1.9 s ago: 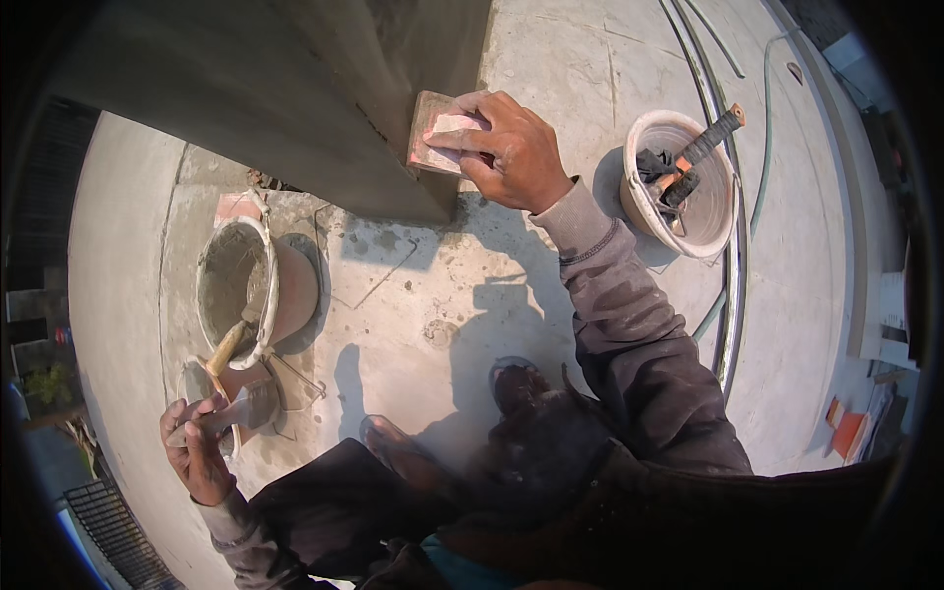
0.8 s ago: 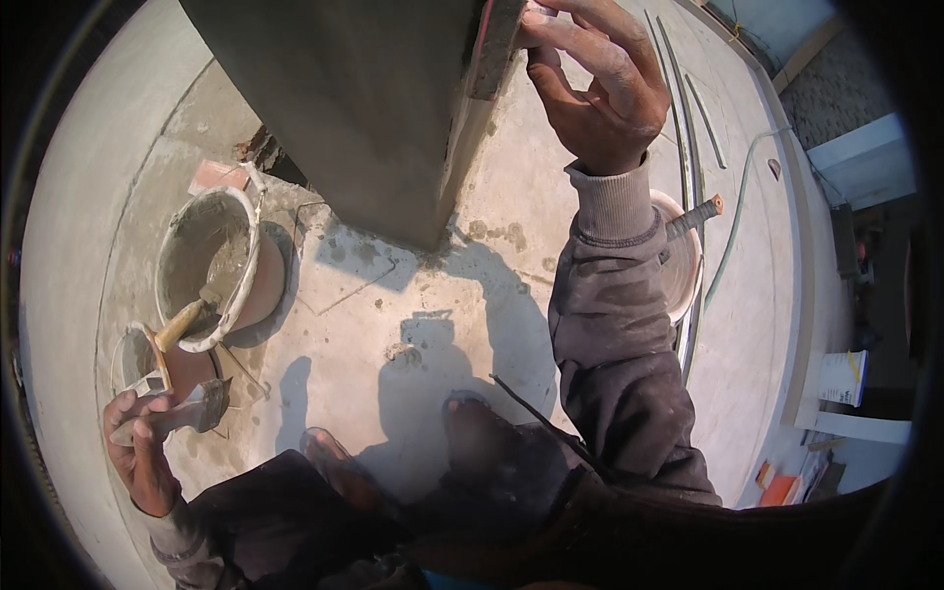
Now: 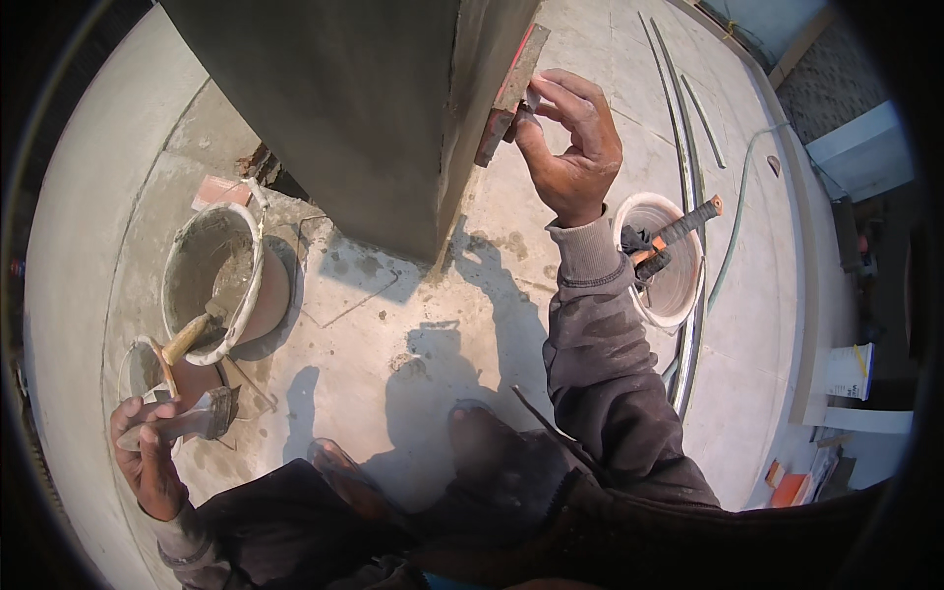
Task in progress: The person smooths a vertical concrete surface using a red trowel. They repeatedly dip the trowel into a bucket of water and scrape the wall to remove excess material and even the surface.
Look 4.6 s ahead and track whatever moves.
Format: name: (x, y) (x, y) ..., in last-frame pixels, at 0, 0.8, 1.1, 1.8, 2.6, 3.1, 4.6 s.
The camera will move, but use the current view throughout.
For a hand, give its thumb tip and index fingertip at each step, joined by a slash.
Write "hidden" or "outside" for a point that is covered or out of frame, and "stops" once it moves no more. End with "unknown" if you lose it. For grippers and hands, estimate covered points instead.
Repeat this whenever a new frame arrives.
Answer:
red rectangular float trowel: (512, 94) (479, 140) (468, 14) (470, 15) outside hidden (454, 155)
worn wide paintbrush: (189, 422) (187, 412) (190, 410) (185, 405) (193, 399) (191, 398) (179, 412)
left hand: (141, 428)/(135, 393) (142, 415)/(136, 380) (142, 412)/(136, 379) (137, 408)/(131, 377) (146, 393)/(140, 360) (141, 394)/(136, 361) (121, 406)/(115, 370)
right hand: (513, 111)/(525, 77) (489, 140)/(498, 113) unknown

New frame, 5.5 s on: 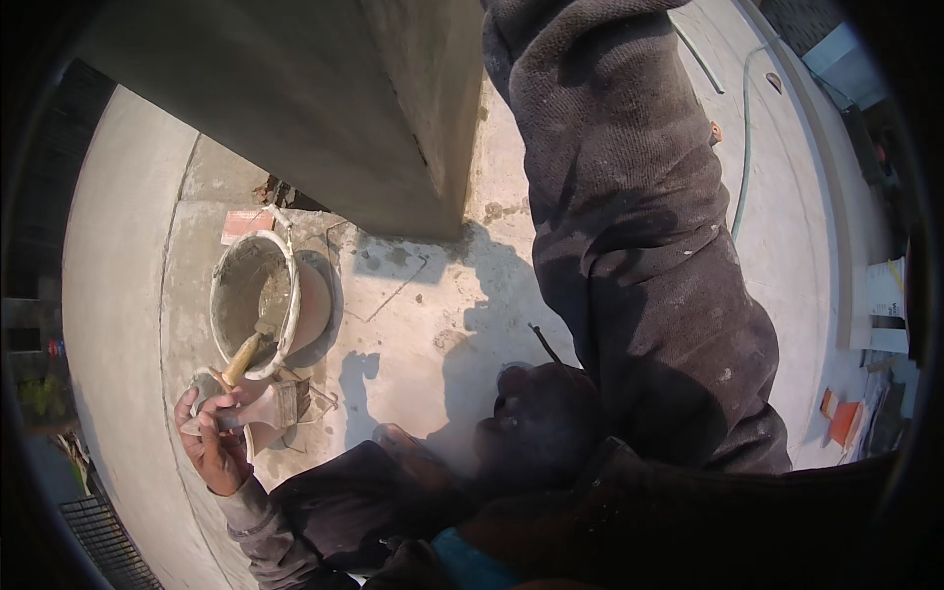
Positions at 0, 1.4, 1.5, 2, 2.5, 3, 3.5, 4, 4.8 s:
red rectangular float trowel: hidden (447, 166) (412, 95) (456, 184) (495, 252) (256, 202) (369, 69) (358, 90) (386, 153)
worn wide paintbrush: (251, 412) (245, 413) (245, 422) (250, 414) (279, 423) (246, 359) (249, 349) (242, 351) (256, 350)
left hand: (201, 415)/(191, 389) (190, 419)/(181, 389) (192, 426)/(182, 397) (196, 418)/(188, 388) (237, 473)/(224, 438) (218, 390)/(212, 363) (240, 356)/(235, 338) (224, 364)/(217, 340) (227, 365)/(221, 338)
right hand: outside (452, 170)/(449, 159) (427, 91)/(425, 80) (461, 184)/(463, 173) (502, 285)/(543, 215) (309, 240)/(269, 215) (394, 72)/(409, 39) (381, 92)/(374, 68) (387, 185)/(377, 164)

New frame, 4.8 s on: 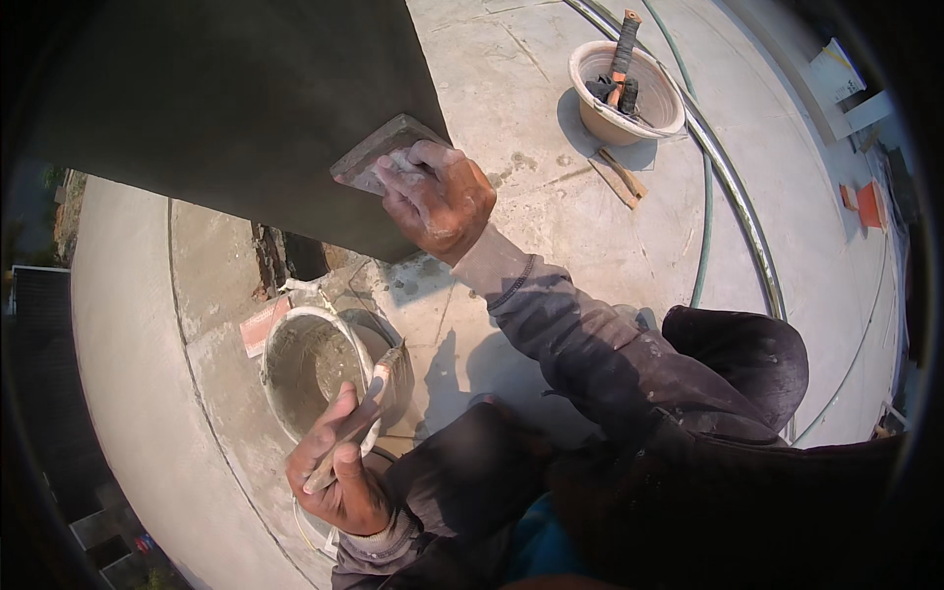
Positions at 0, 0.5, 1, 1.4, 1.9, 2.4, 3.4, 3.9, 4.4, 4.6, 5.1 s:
red rectangular float trowel: (383, 156) (493, 268) (415, 25) (425, 89) (489, 9) (493, 3) (446, 43) (442, 39) (446, 48) (465, 53) (544, 121)
worn wide paintbrush: (363, 413) (378, 365) (394, 403) (404, 399) (405, 428) (404, 432) (393, 448) (395, 450) (390, 456) stops
left hand: (341, 448)/(318, 424) (269, 420)/(261, 387) (284, 446)/(276, 412) (284, 438)/(278, 401) (287, 471)/(274, 431) (287, 477)/(275, 439) (278, 502)/(255, 450) (279, 503)/(254, 450) (272, 509)/(249, 459) (268, 506)/(245, 455) (258, 517)/(236, 466)
right hand: (397, 188)/(383, 168) (520, 283)/(486, 226) (445, 35)/outside (426, 81)/(413, 54) (515, 29)/outside (501, 40)/(470, 14) outside outside outside (502, 2)/(454, 1) (551, 89)/(520, 79)

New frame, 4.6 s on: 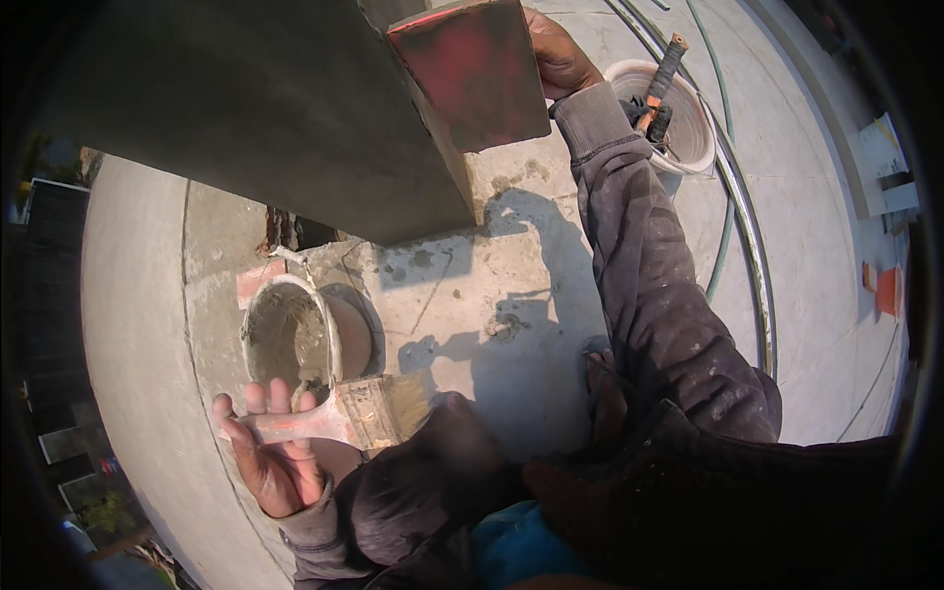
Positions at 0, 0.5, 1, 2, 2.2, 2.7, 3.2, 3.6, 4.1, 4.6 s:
red rectangular float trowel: (472, 74) (552, 147) (495, 295) (335, 319) (300, 339) (479, 338) (460, 143) (427, 127) (450, 127) (428, 134)
worn wide paintbrush: (330, 419) (325, 420) (252, 467) (283, 502) (279, 500) (277, 483) (245, 478) (264, 490) (270, 485) (272, 485)
left hand: (221, 436)/(214, 391) (210, 442)/(204, 398) (213, 515)/(200, 496) (280, 522)/(270, 513) (276, 518)/(267, 510) (243, 500)/(231, 489) (210, 498)/(194, 474) (229, 494)/(214, 474) stops
right hand: (517, 26)/(472, 19) (567, 116)/(538, 100) (491, 273)/(470, 262) (314, 324)/(324, 305) (279, 339)/(291, 337) (506, 321)/(454, 313) (477, 148)/(471, 137) (457, 129)/(446, 116) (467, 125)/(472, 91) (442, 113)/(450, 92)

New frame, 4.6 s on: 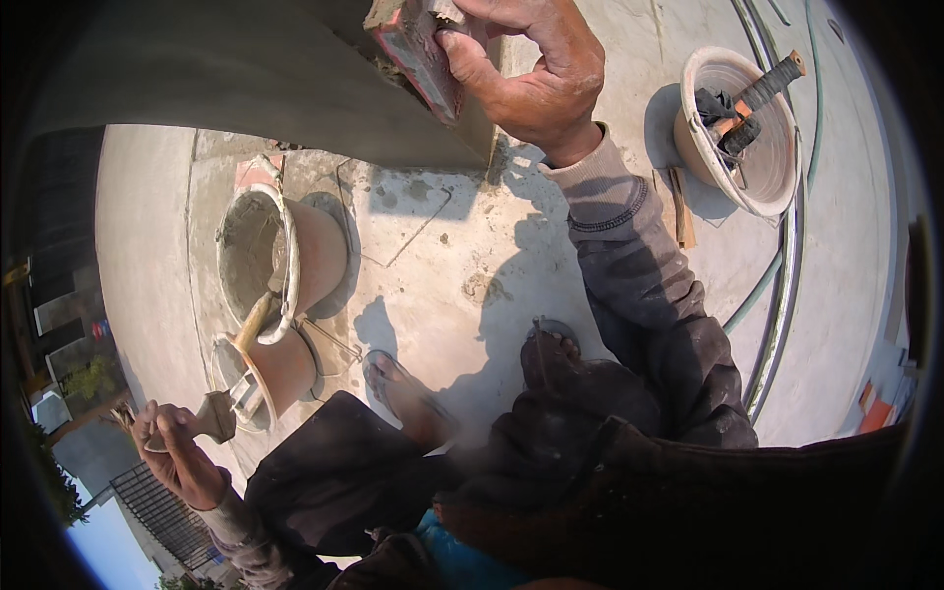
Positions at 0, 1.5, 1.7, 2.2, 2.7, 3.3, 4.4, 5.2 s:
red rectangular float trowel: (417, 52) outside outside (456, 23) outside outside outside outside
worn wide paintbrush: (199, 422) (204, 413) (203, 415) (200, 414) (213, 406) (210, 402) (228, 372) (234, 360)
left hand: (163, 425)/(153, 402) (167, 412)/(160, 390) (166, 410)/(160, 390) (165, 416)/(156, 392) (173, 395)/(165, 369) (163, 391)/(157, 364) (169, 360)/(174, 335) (171, 350)/(174, 331)
right hand: (450, 24)/outside outside unknown

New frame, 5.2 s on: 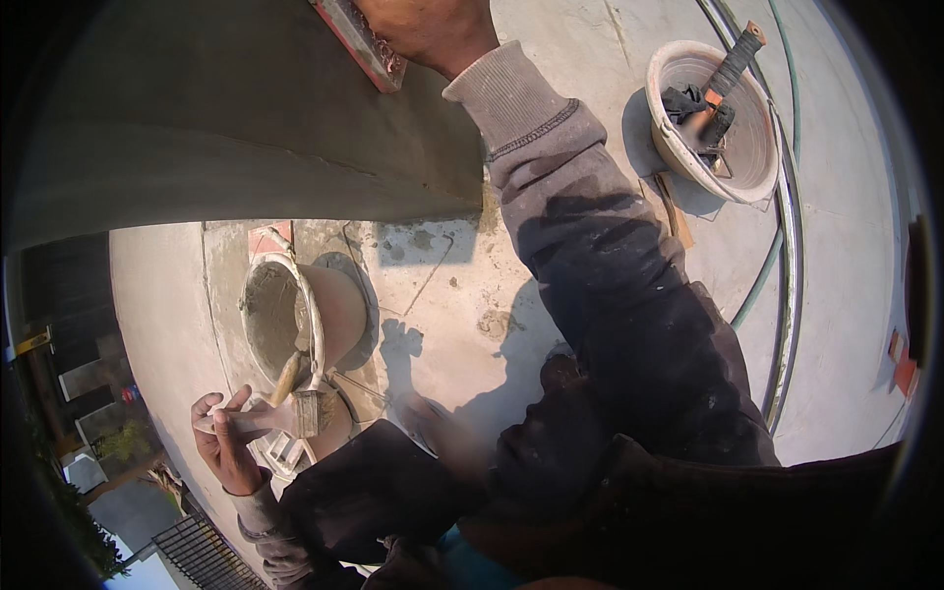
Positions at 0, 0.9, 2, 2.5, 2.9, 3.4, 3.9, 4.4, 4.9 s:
red rectangular float trowel: (361, 40) hidden (410, 127) (373, 134) hidden hidden hidden (372, 170) (322, 151)
worn wide paintbrush: (274, 417) (275, 409) (273, 417) (272, 424) (279, 415) (280, 429) (282, 442) (284, 450) (282, 441)
left hand: (215, 412)/(216, 396) (221, 402)/(221, 382) (217, 411)/(218, 390) (217, 418)/(217, 400) (218, 412)/(218, 391) (223, 418)/(225, 392) (265, 442)/(244, 409) (276, 457)/(259, 428) (267, 446)/(256, 422)

